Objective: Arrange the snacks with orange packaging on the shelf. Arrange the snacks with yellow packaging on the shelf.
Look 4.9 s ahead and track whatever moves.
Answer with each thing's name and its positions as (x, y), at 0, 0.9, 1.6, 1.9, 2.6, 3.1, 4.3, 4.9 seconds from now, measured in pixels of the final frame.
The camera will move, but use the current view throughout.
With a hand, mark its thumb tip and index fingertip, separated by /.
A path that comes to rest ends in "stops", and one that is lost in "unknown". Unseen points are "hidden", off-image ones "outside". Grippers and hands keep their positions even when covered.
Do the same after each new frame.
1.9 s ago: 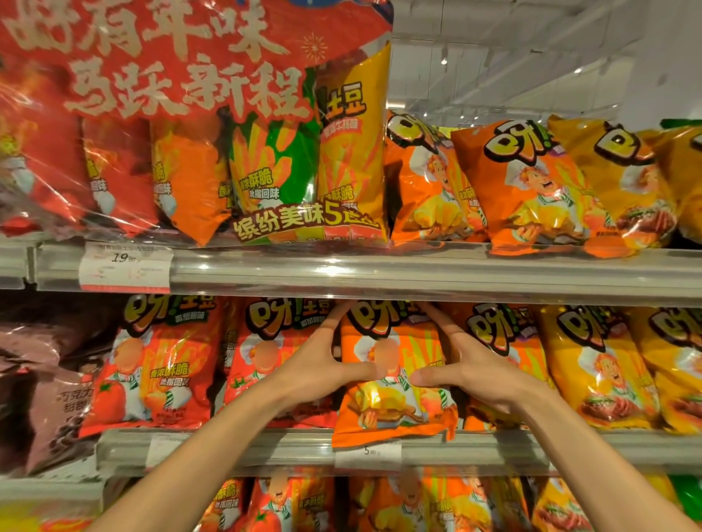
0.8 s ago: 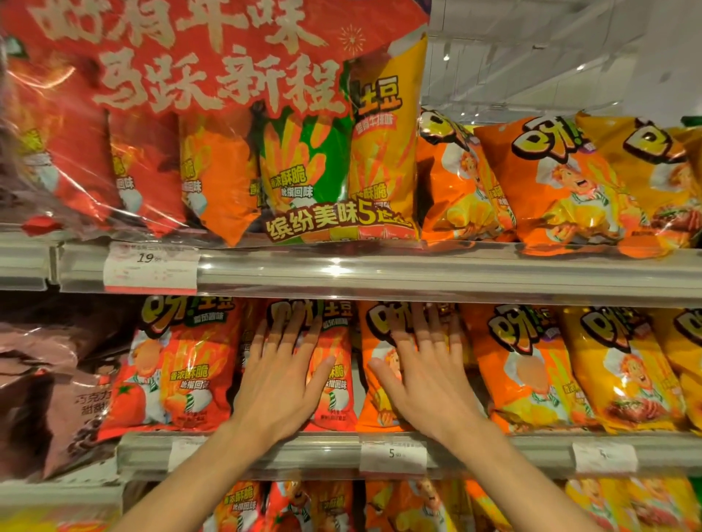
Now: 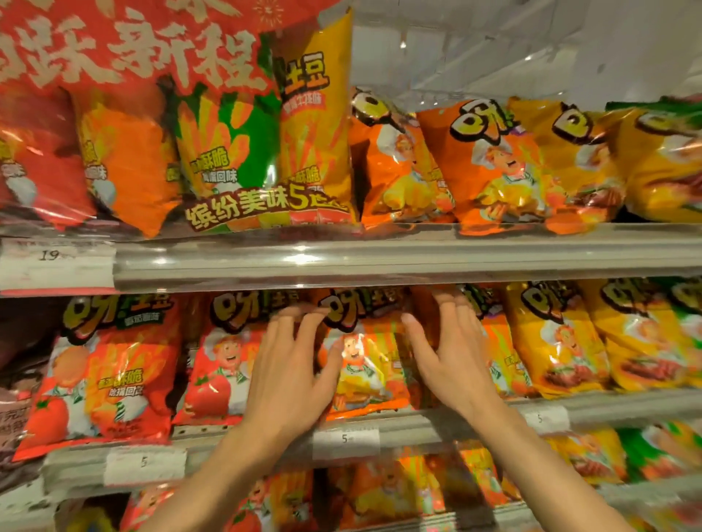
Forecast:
orange potato stick bag: (487, 342) (493, 342) (483, 353) (484, 357) (480, 344) (467, 345) (461, 343) (461, 343)
left hand: (338, 342)/(326, 313) (506, 332)/(469, 285) (480, 335)/(443, 282) (484, 349)/(438, 279) (401, 342)/(383, 312) (402, 345)/(383, 318) (585, 338)/(526, 298) (594, 319)/(537, 276)
right hand: (409, 316)/(428, 301) (512, 335)/(517, 285) (501, 356)/(488, 279) (515, 360)/(502, 275) (488, 333)/(493, 282) (441, 342)/(444, 316) (608, 322)/(594, 295) (615, 325)/(604, 283)

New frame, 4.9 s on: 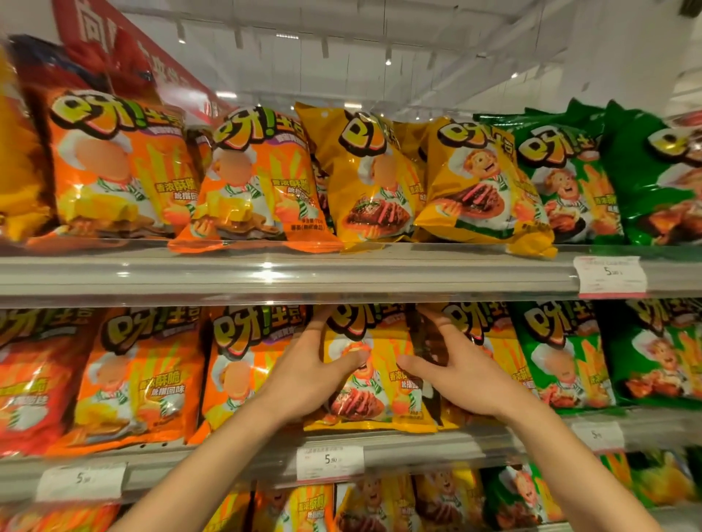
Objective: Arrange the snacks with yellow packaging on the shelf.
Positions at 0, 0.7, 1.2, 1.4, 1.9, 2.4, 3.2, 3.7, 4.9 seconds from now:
yellow potato stick bag: (371, 367) (370, 388) (381, 368) (371, 365) (364, 363) stops
yellow potato stick bag: (483, 359) (483, 359) (483, 359) (483, 359) (483, 359) (483, 359) (466, 366) (479, 368) (467, 362)
left hand: (368, 349)/(336, 299) (357, 381)/(330, 302) (305, 345)/(288, 315) (283, 357)/(273, 331) (283, 359)/(276, 327) (309, 355)/(300, 328) (487, 357)/(455, 306) (499, 364)/(452, 299) (405, 353)/(389, 312)
right hand: (397, 356)/(418, 307) (384, 402)/(397, 306) (390, 373)/(411, 303) (376, 368)/(399, 303) (332, 356)/(360, 344) (387, 339)/(409, 314) (518, 373)/(521, 311) (513, 374)/(509, 298) (460, 362)/(462, 333)

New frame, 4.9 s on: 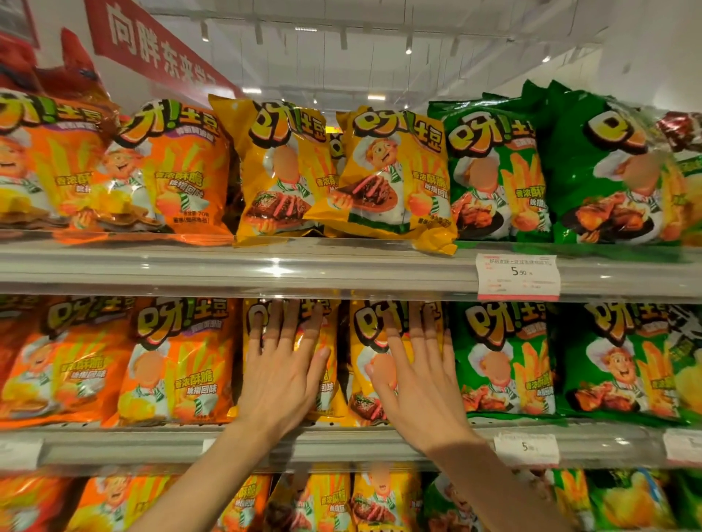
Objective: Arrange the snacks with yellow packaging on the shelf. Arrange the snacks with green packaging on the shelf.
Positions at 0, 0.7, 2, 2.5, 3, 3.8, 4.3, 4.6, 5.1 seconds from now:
green potato stick bag: (620, 360) (620, 360) (620, 360) (620, 360) (620, 360) (605, 361) (611, 363) stops
left hand: (323, 350)/(314, 307) (362, 352)/(358, 323) (516, 360)/(502, 298) (434, 345)/(415, 312) (483, 349)/(466, 319) (633, 346)/(628, 302) (643, 356)/(604, 295) (643, 358)/(607, 289) (564, 346)/(548, 313)
right hand: (373, 362)/(390, 331) (445, 342)/(472, 314) (532, 368)/(539, 296) (484, 347)/(492, 304) (538, 339)/(542, 300) (656, 369)/(654, 300) (656, 368)/(669, 305) (651, 372)/(670, 305) (632, 353)/(625, 307)

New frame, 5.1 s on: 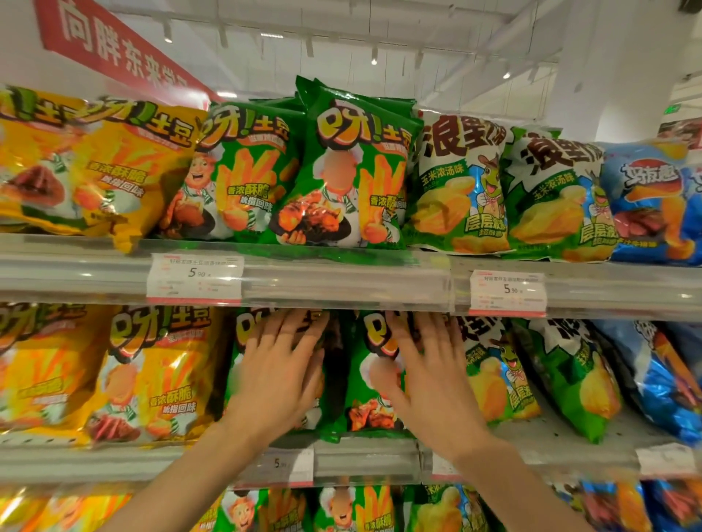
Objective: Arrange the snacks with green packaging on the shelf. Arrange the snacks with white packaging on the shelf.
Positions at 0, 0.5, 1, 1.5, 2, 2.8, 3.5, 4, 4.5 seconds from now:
white and green corn chip bag: (494, 370) (494, 370) (494, 370) (495, 368) (495, 369) (556, 382) (572, 394) (558, 378) (530, 377)
left hand: (319, 355)/(321, 319) (314, 354)/(312, 315) (352, 355)/(344, 329) (510, 376)/(492, 330) (501, 362)/(490, 319) (548, 371)/(500, 309) (552, 397)/(490, 306) (462, 369)/(464, 342) (432, 358)/(426, 316)
right hand: (380, 361)/(395, 313) (352, 367)/(363, 324) (415, 343)/(425, 306) (535, 362)/(533, 328) (499, 358)/(498, 335) (571, 368)/(571, 313) (570, 395)/(550, 314) (541, 375)/(540, 314) (496, 360)/(510, 309)

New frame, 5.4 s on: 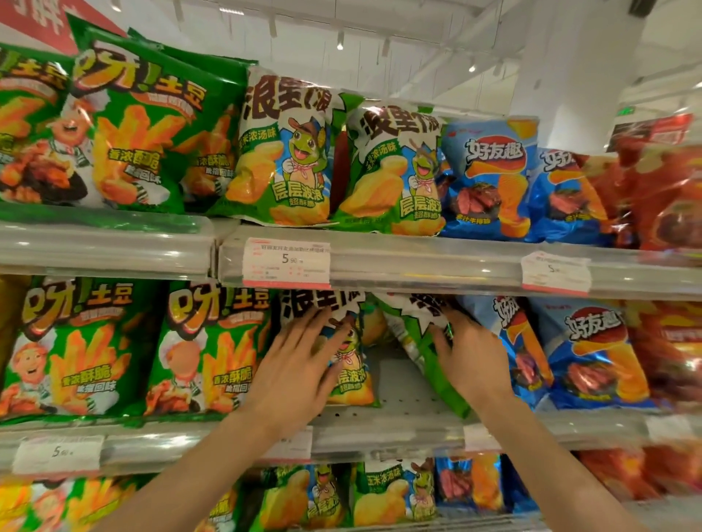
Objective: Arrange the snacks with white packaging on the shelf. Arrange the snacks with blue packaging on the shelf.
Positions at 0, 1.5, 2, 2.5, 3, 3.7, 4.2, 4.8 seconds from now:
white and green corn chip bag: (430, 346) (413, 364) (414, 390) (427, 383) (412, 356) (418, 355) (415, 356) (424, 351)
blue potato chip bag: (518, 346) (518, 346) (518, 346) (518, 346) (518, 346) (518, 346) (518, 346) (503, 353)
left hand: (341, 362)/(342, 323) (414, 366)/(356, 285) (408, 394)/(388, 308) (405, 370)/(368, 291) (351, 350)/(347, 310) (351, 354)/(346, 312) (351, 352)/(345, 311) (482, 358)/(477, 336)
right hand: (437, 327)/(442, 316) (433, 317)/(427, 327) (436, 360)/(455, 300) (443, 369)/(454, 303) (423, 328)/(434, 283) (403, 335)/(434, 297) (379, 338)/(393, 300) (520, 337)/(528, 315)

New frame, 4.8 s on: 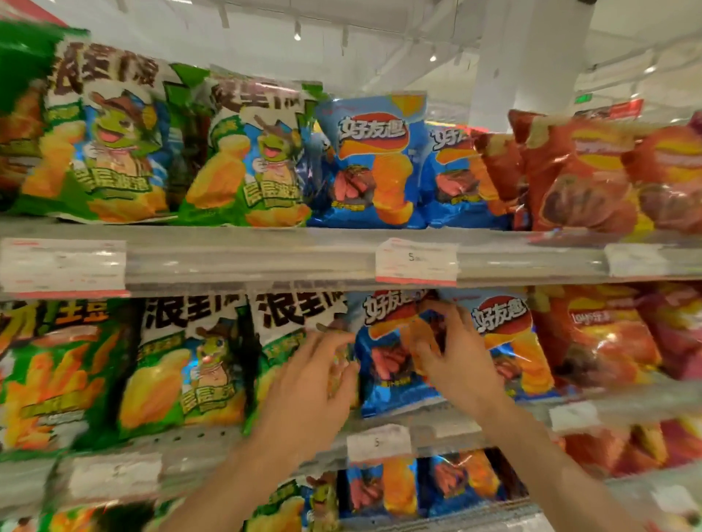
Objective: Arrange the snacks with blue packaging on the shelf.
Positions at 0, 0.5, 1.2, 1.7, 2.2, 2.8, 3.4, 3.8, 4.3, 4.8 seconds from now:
blue potato chip bag: (395, 351) (399, 348) (444, 370) (442, 386) (449, 367) (414, 351) (407, 353) (415, 351) stops
blue potato chip bag: (505, 340) (505, 340) (505, 340) (505, 340) (505, 340) (505, 340) (505, 340) (505, 346) (481, 347) (481, 350)
left hand: (355, 360)/(355, 335) (390, 359)/(386, 327) (450, 357)/(418, 296) (446, 386)/(421, 311) (440, 360)/(404, 294) (345, 351)/(330, 307) (342, 354)/(333, 309) (403, 361)/(393, 327) (453, 352)/(427, 315) (442, 342)/(422, 309)
right hand: (411, 332)/(425, 307) (420, 344)/(422, 334) (474, 355)/(485, 306) (470, 381)/(465, 313) (465, 357)/(470, 288) (382, 356)/(402, 308) (377, 363)/(392, 316) (468, 326)/(476, 296) (491, 345)/(493, 308) (478, 331)/(481, 296)

